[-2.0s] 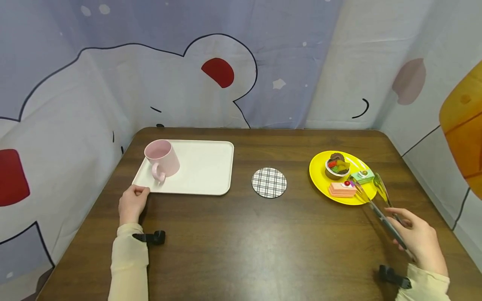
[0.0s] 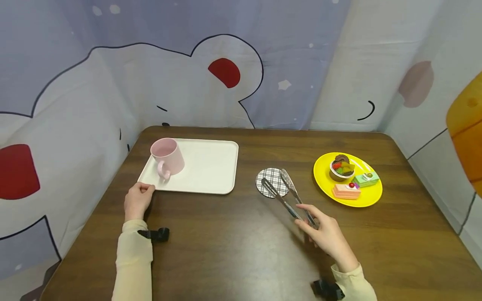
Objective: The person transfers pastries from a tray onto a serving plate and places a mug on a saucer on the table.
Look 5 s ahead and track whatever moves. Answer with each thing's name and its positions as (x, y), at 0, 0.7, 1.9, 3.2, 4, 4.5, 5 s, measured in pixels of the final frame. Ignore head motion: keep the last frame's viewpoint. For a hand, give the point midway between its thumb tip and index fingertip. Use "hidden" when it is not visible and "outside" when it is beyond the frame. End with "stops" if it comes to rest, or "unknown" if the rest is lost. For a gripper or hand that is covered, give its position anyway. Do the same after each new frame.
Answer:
metal tongs: (292, 206) (245, 209) (211, 198) (204, 205) stops
right hand: (292, 213) (245, 215) (210, 202) (211, 202) (264, 192) (312, 188) (367, 196)

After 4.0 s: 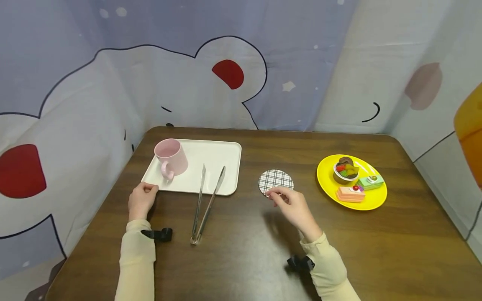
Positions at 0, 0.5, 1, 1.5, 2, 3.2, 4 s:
pink mug: (171, 157) (171, 157) (171, 157) (171, 157) (171, 158) (210, 141) (269, 160)
left hand: (154, 187) (154, 187) (154, 186) (154, 164) (167, 165) (194, 151) (250, 166)
right hand: (266, 194) (315, 190) (372, 199) (377, 203) stops

